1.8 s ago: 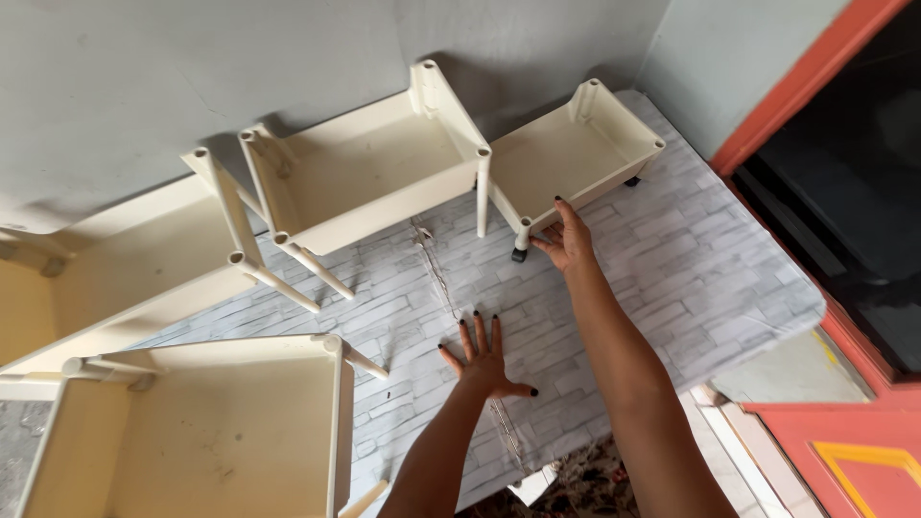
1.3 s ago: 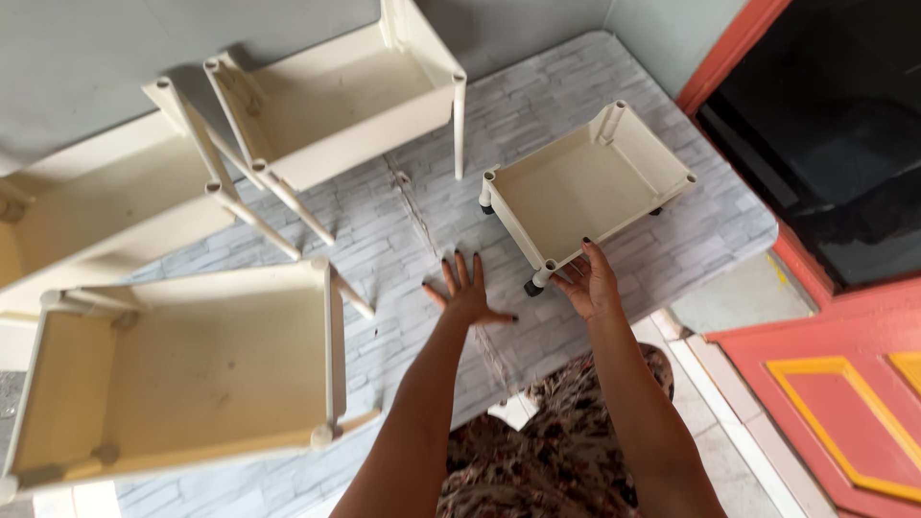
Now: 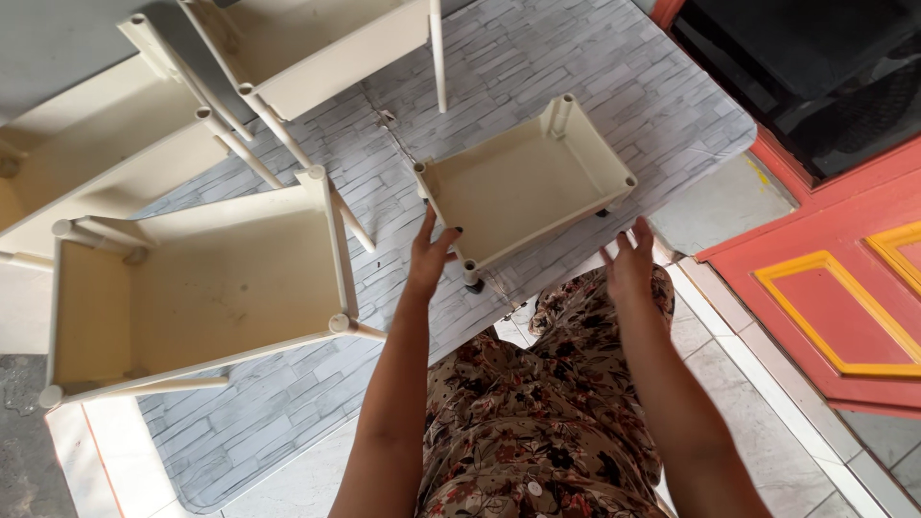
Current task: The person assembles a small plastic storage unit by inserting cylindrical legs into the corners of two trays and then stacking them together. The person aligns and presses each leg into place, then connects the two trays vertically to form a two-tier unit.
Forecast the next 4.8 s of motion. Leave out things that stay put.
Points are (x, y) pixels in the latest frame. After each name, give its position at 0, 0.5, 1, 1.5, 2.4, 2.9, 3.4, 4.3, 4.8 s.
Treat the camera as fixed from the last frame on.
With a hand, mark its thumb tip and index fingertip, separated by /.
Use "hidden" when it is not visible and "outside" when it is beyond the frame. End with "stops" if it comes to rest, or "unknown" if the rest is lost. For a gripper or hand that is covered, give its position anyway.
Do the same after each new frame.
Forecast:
cream plastic tray with caster wheels: (524, 187) (521, 189) (538, 164) (574, 132) (574, 123) (572, 124) (572, 130) (574, 165) (582, 184)
left hand: (455, 230)/(431, 202) (468, 217)/(432, 186) (500, 237)/(511, 224) (577, 203)/(581, 190) (562, 190)/(569, 206) (560, 187)/(570, 190) (564, 187)/(577, 174) (574, 125)/(590, 111) (573, 170)/(588, 162)
right hand: (621, 234)/(641, 213) (621, 221)/(628, 191) (637, 192)/(639, 175) (650, 181)/(641, 163) (612, 207)/(628, 186) (616, 202)/(631, 183) (618, 213)/(625, 194) (599, 267)/(611, 241) (638, 159)/(649, 129)

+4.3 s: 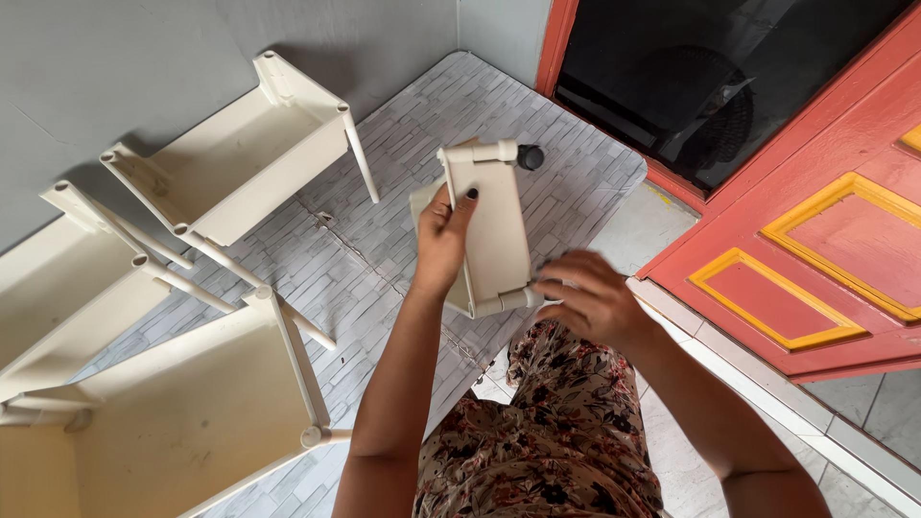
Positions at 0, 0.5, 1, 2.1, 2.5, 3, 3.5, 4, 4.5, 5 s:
cream plastic tray with caster wheels: (478, 230) (489, 245) (497, 246) (499, 237) (494, 234) (493, 237) (500, 234) (486, 218) (465, 219) (461, 233)
left hand: (471, 194)/(483, 179) (482, 233)/(496, 221) (486, 215)/(502, 211) (487, 234)/(490, 225) (483, 239)/(495, 237) (469, 237)/(489, 226) (390, 257)/(376, 249) (393, 278)/(400, 269) (387, 274)/(381, 259) (394, 289)/(388, 279)
right hand: (528, 313)/(531, 287) (535, 209)/(534, 184) (546, 245)/(553, 216) (544, 263)/(541, 240) (536, 268)/(533, 246) (552, 224)/(549, 209) (619, 170)/(600, 166) (596, 174)/(586, 157) (576, 208)/(558, 213) (568, 224)/(557, 224)

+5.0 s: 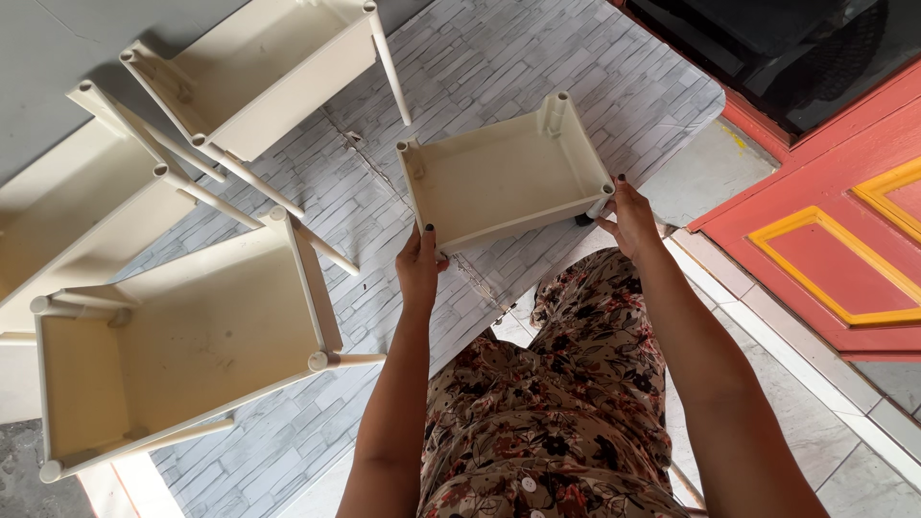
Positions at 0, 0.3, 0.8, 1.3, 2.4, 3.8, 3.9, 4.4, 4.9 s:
cream plastic tray with long legs: (256, 66) (256, 66) (256, 66) (256, 66) (258, 46) (498, 25) (498, 25) (515, 37) (526, 45)
left hand: (428, 227)/(423, 216) (426, 229)/(397, 215) (459, 167)/(403, 110) (248, 58)/(185, 40) (217, 132)/(164, 107) (364, 132)/(343, 78) (368, 130)/(346, 79) (391, 139)/(365, 96) (425, 203)/(421, 178)
right hand: (620, 178)/(607, 178) (622, 173)/(624, 166) (546, 116)/(546, 113) (445, 60)/(443, 54) (391, 58)/outside (633, 71)/(673, 3) (633, 73)/(676, 4) (645, 81)/(688, 13) (636, 125)/(677, 66)

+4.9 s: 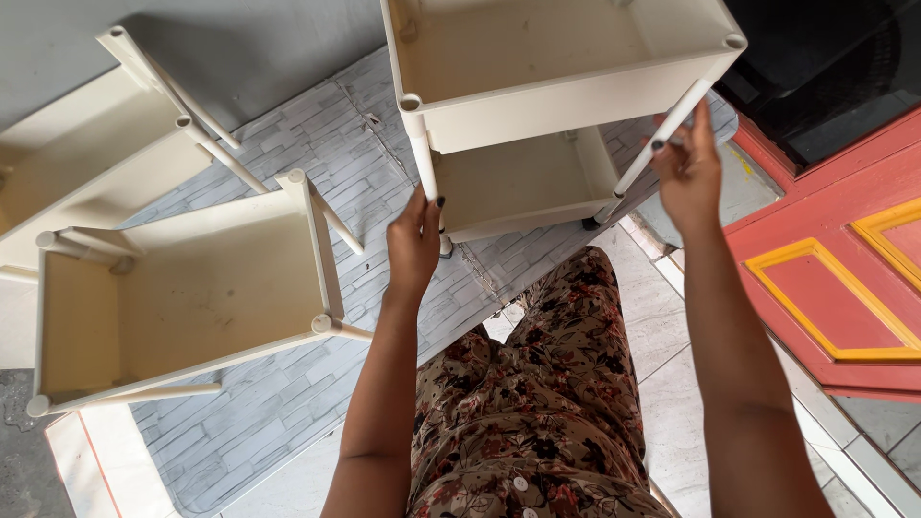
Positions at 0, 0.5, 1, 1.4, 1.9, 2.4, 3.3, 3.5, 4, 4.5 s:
left hand: (434, 204)/(432, 178) (441, 217)/(442, 203) (439, 220)/(441, 207) (438, 220)/(440, 207) (437, 221)/(438, 208) (439, 221)/(442, 208) (433, 227)/(439, 212) (434, 226)/(438, 204) (436, 232)/(440, 211) (441, 230)/(432, 199)
right hand: (656, 146)/(704, 91) (635, 185)/(629, 172) (634, 189)/(628, 182) stops

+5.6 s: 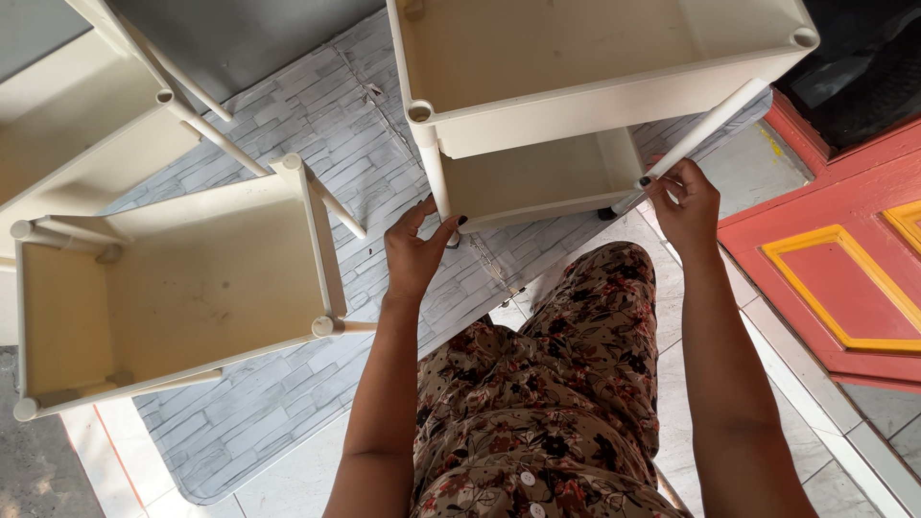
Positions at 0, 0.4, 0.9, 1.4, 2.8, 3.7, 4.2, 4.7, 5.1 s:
cream plastic tray with caster wheels: (538, 180) (538, 180) (538, 180) (538, 180) (489, 140) (523, 195) (507, 211) (505, 207) (512, 204)
cream plastic tray with long legs: (590, 50) (591, 51) (585, 51) (578, 55) (531, 16) (530, 40) (525, 60) (535, 67) (551, 71)
left hand: (458, 218)/(447, 199) (454, 218)/(454, 205) (456, 222)/(456, 204) (453, 219)/(450, 202) (504, 225)/(482, 198) (451, 213)/(451, 195) (430, 231)/(427, 206) (518, 250)/(522, 232) (544, 235)/(541, 226)
right hand: (645, 178)/(652, 164) (648, 175)/(650, 166) (655, 185)/(641, 169) (648, 174)/(640, 169) (633, 143)/(644, 118) (594, 202)/(590, 184) (585, 223)/(575, 203) (590, 220)/(578, 196) (586, 222)/(578, 204)

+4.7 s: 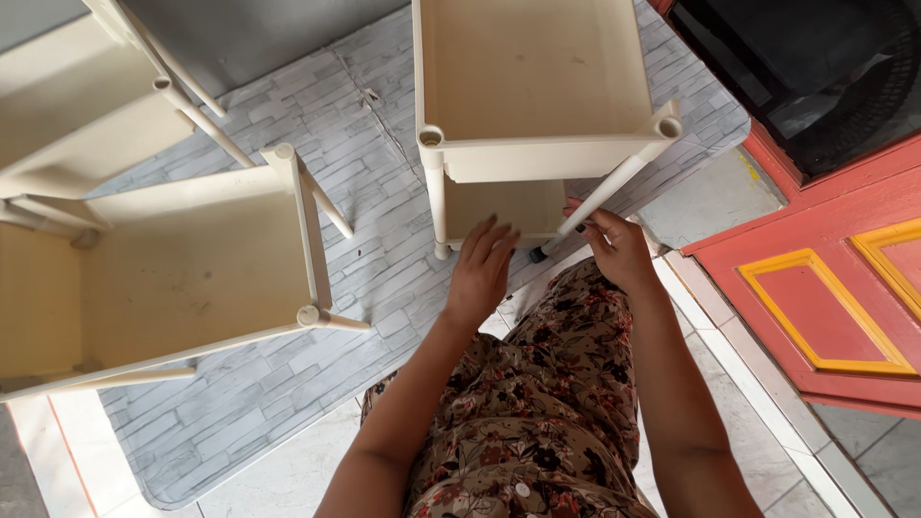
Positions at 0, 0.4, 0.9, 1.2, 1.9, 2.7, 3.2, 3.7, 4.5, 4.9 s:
cream plastic tray with caster wheels: (501, 206) (510, 205) (506, 208) (514, 209) (508, 205) (505, 207) (502, 204) (504, 207) (515, 189) (515, 156)
cream plastic tray with long legs: (535, 75) (550, 80) (555, 89) (566, 92) (553, 84) (550, 75) (546, 74) (545, 70) (563, 59) (611, 48)
left hand: (509, 252)/(514, 235) (535, 240)/(533, 230) (538, 239)/(532, 236) (540, 240)/(533, 238) (537, 237)/(531, 235) (535, 241)/(530, 238) (535, 239)/(529, 235) (537, 241)/(531, 235) (473, 256)/(471, 254) (463, 235)/(476, 213)
right hand: (581, 227)/(570, 203) (576, 229)/(570, 211) (586, 202)/(586, 223) (580, 197)/(588, 226) (583, 188)/(582, 217) (570, 199)/(585, 226) (573, 187)/(575, 221) (573, 193)/(581, 224) (582, 209)/(583, 195) (634, 189)/(640, 175)

